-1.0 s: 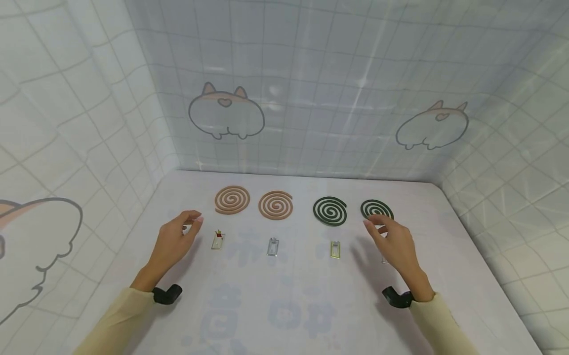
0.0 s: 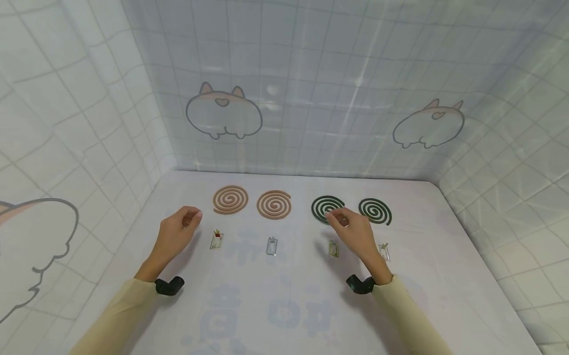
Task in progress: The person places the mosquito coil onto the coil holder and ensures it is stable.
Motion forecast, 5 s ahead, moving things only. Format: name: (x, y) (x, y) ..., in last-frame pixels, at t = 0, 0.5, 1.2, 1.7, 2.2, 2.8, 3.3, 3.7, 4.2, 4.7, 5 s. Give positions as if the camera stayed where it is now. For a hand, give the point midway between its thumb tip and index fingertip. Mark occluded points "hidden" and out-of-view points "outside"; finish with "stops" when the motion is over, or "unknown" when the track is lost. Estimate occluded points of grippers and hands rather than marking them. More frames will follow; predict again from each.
left hand: (190, 214) (192, 211) (192, 205) (192, 202) (192, 199) (195, 196) (196, 195) (198, 195) (201, 196) stops
right hand: (321, 215) (303, 210) (274, 205) (254, 204) (237, 204) (231, 204) (233, 201) (238, 199) (234, 200) stops

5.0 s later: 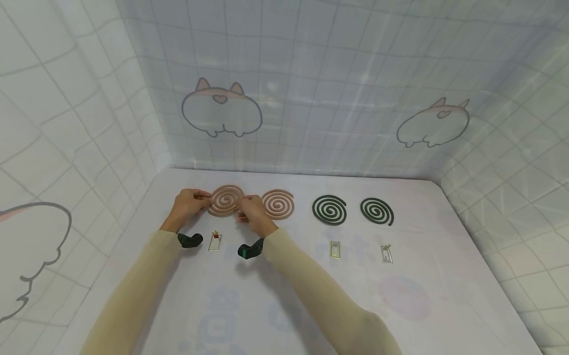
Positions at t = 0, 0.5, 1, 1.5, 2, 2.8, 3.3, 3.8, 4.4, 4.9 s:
brown spiral mosquito coil: (227, 200) (228, 201) (228, 197) (227, 196) (226, 198) (223, 203) (220, 209) (219, 214) (217, 218) (216, 221)
left hand: (201, 200) (201, 198) (201, 193) (200, 195) (201, 199) (200, 203) (197, 207) (196, 212) (194, 215) (194, 219)
right hand: (230, 200) (232, 200) (234, 197) (233, 198) (230, 196) (228, 201) (223, 207) (221, 213) (217, 219) (217, 223)

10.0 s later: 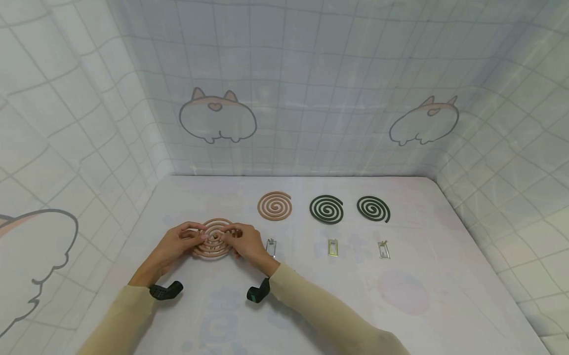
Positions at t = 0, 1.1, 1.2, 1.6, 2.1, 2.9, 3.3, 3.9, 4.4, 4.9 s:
left hand: (196, 235) (187, 235) (185, 234) (182, 228) (186, 217) (217, 205) (231, 201) (241, 200) (245, 200) (248, 202)
right hand: (211, 236) (214, 231) (216, 229) (222, 222) (234, 216) (261, 207) (271, 203) (276, 199) stops

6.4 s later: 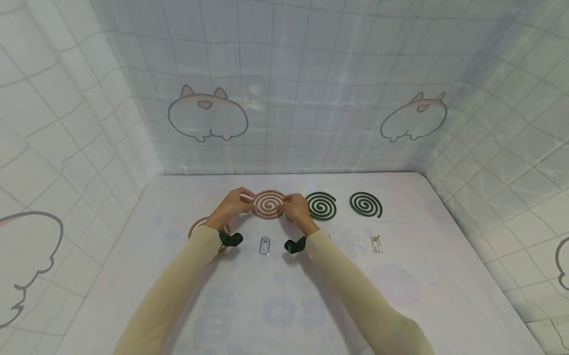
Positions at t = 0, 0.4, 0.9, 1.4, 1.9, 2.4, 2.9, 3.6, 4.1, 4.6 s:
brown spiral mosquito coil: (269, 204) (269, 204) (269, 201) (269, 197) (267, 197) (266, 198) (266, 201) (265, 206) (265, 211) (266, 215)
left hand: (246, 202) (247, 205) (248, 204) (249, 199) (248, 200) (246, 203) (246, 204) (247, 209) (245, 214) (247, 219)
right hand: (272, 203) (271, 202) (269, 199) (269, 196) (269, 196) (269, 199) (269, 200) (269, 205) (267, 210) (265, 218)

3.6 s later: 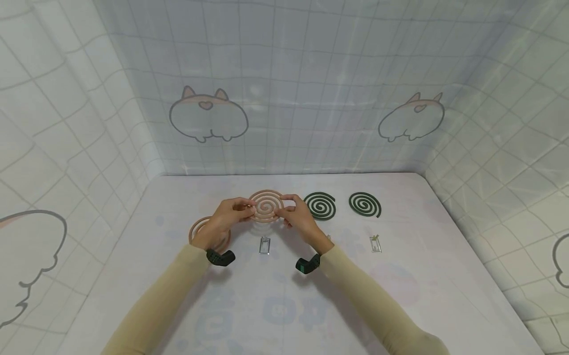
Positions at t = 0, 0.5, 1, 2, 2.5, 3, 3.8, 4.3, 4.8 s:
brown spiral mosquito coil: (265, 205) (265, 210) (265, 214) (266, 225) (265, 230) (265, 233) stops
left hand: (247, 208) (245, 214) (247, 218) (249, 228) (250, 233) (250, 235) stops
right hand: (269, 204) (267, 209) (265, 217) (264, 229) (264, 234) stops

